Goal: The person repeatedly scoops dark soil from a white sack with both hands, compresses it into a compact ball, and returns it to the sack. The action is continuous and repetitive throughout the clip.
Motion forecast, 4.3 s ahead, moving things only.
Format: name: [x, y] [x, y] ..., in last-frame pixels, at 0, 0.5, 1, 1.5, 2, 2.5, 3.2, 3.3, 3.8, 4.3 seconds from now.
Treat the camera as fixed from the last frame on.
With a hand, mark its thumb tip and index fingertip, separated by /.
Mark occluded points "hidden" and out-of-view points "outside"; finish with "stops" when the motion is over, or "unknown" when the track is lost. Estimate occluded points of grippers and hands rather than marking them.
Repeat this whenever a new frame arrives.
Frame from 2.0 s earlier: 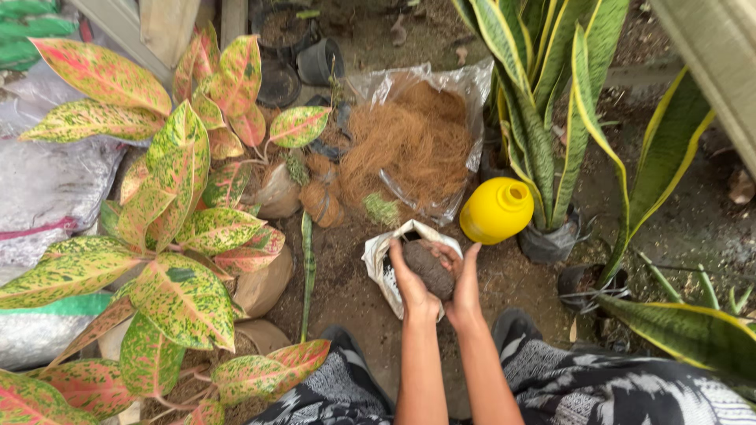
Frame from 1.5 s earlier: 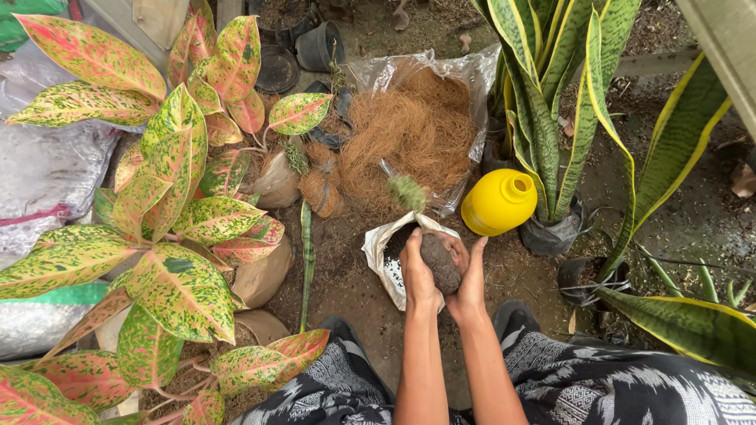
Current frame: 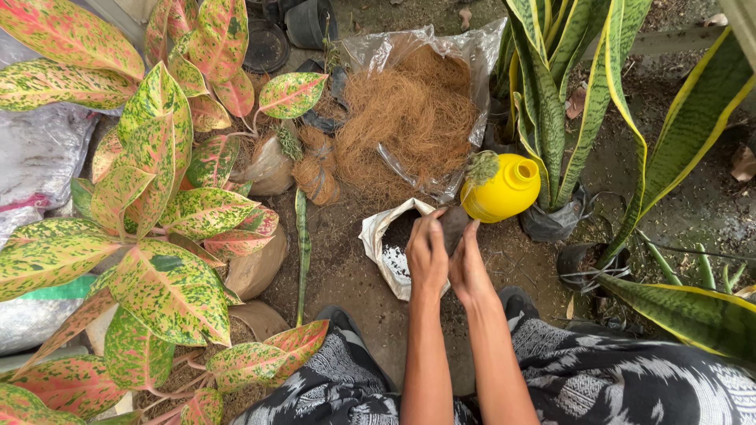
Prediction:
dark soil ball with small seedling: [452, 230] [454, 231] [462, 235] [463, 238] [446, 235] [444, 231] [423, 242] [426, 242] [434, 243] [432, 244]
left hand: [431, 221]/[443, 210] [411, 220]/[405, 224] [448, 252]/[434, 233] [435, 249]/[430, 236] [410, 240]/[414, 232] [398, 232]/[416, 223] [399, 242]/[417, 236] [396, 240]/[411, 233] [384, 223]/[404, 217] [402, 221]/[417, 229]
right hand: [475, 224]/[462, 213] [472, 223]/[462, 211] [482, 224]/[467, 219] [479, 223]/[463, 221] [444, 229]/[455, 216] [437, 227]/[460, 214] [409, 240]/[423, 228] [415, 237]/[419, 228] [458, 226]/[437, 228] [441, 230]/[427, 230]

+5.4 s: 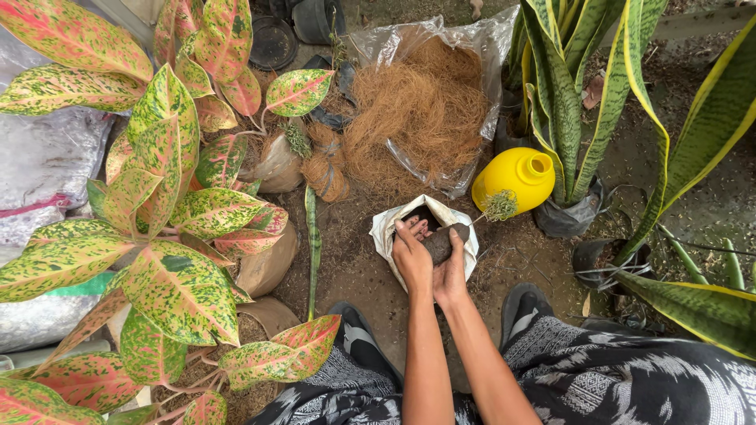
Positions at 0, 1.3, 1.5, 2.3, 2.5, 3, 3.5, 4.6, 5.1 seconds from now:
left hand: [399, 222]/[416, 218] [425, 220]/[445, 209] [431, 220]/[445, 213] [403, 219]/[429, 202] [428, 218]/[451, 217] [446, 222]/[452, 224] [432, 219]/[449, 222] [466, 234]/[460, 230] [446, 226]/[450, 218]
right hand: [453, 232]/[435, 231] [476, 223]/[451, 224] [463, 226]/[442, 231] [468, 217]/[448, 227] [469, 223]/[447, 225] [464, 228]/[444, 232] [462, 228]/[444, 227] [489, 240]/[487, 233] [484, 232]/[481, 223]

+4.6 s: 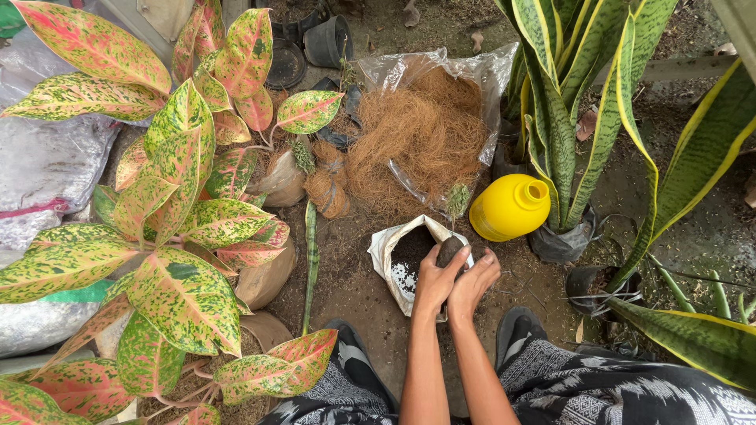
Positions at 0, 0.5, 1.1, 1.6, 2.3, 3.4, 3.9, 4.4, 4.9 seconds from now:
dark soil ball with small seedling: [451, 257] [452, 257] [455, 263] [449, 275] [442, 282] [437, 268] [436, 268] [463, 272] [460, 264]
left hand: [466, 251]/[460, 247] [448, 243]/[450, 235] [450, 250]/[461, 247] [445, 248]/[453, 244] [440, 255]/[442, 254] [416, 244]/[428, 246] [415, 241]/[436, 240] [461, 250]/[443, 244] [473, 249]/[452, 234]
right hand: [488, 257]/[485, 250] [484, 250]/[481, 241] [476, 250]/[479, 242] [457, 245]/[446, 241] [451, 257]/[438, 252] [453, 253]/[429, 249] [453, 248]/[437, 240] [490, 249]/[463, 236] [478, 247]/[456, 236]

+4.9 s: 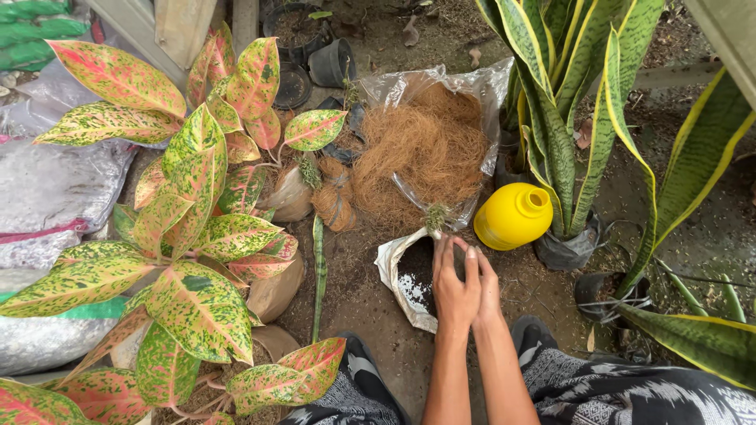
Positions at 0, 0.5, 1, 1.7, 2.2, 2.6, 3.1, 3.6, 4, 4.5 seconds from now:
dark soil ball with small seedling: [459, 267] [461, 270] [468, 272] [453, 279] [454, 276] [452, 278] [459, 276] [449, 275] stops
left hand: [470, 251]/[450, 237] [457, 253]/[454, 239] [447, 254]/[458, 232] [411, 253]/[458, 239] [436, 251]/[451, 244] [435, 258]/[448, 252] [431, 247]/[440, 233] [428, 246]/[435, 231] [421, 249]/[445, 237] [420, 251]/[444, 241]

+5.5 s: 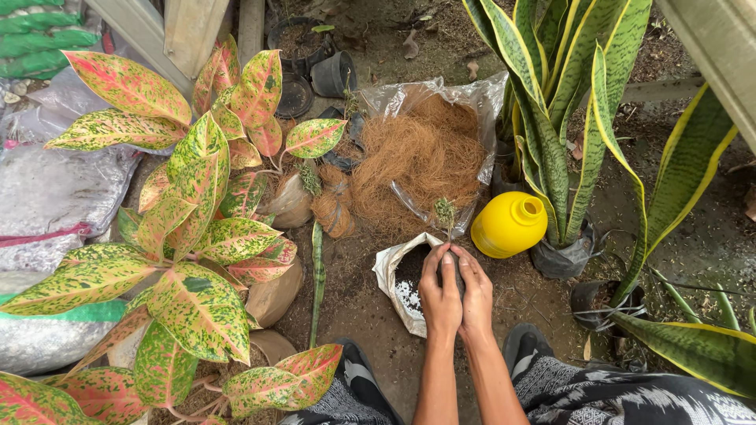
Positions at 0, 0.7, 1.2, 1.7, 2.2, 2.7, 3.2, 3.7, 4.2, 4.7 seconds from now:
dark soil ball with small seedling: [454, 277] [448, 280] [434, 279] [439, 278] [436, 282] [445, 283] [443, 283] [450, 282] [428, 282] [427, 284]
left hand: [445, 259]/[448, 247] [420, 261]/[440, 241] [415, 259]/[424, 242] [424, 259]/[429, 243] [406, 260]/[431, 238] [423, 256]/[435, 243] [433, 258]/[437, 250] [432, 255]/[430, 239] [401, 255]/[437, 242] [416, 253]/[430, 253]
right hand: [464, 260]/[453, 249] [462, 260]/[458, 244] [442, 261]/[428, 251] [440, 264]/[431, 251] [450, 265]/[442, 249] [462, 261]/[442, 250] [456, 267]/[441, 259] [458, 262]/[440, 247] [440, 268]/[432, 248] [443, 265]/[454, 245]

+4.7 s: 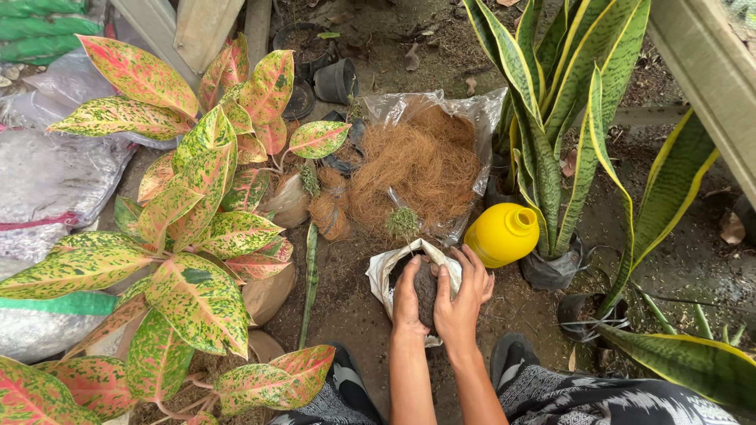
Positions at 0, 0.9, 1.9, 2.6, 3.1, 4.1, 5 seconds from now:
dark soil ball with small seedling: [425, 288] [440, 281] [448, 294] [449, 292] [455, 287] [448, 282] [456, 283]
left hand: [415, 258]/[428, 258] [425, 259]/[421, 251] [430, 265]/[436, 271] [426, 263]/[437, 257] [445, 264]/[448, 255] [440, 267]/[443, 254] [427, 263]/[440, 245]
right hand: [442, 270]/[454, 251] [454, 269]/[449, 264] [460, 268]/[441, 265] [470, 265]/[439, 260] [470, 266]/[452, 260] [461, 264]/[449, 253] [483, 259]/[458, 247]

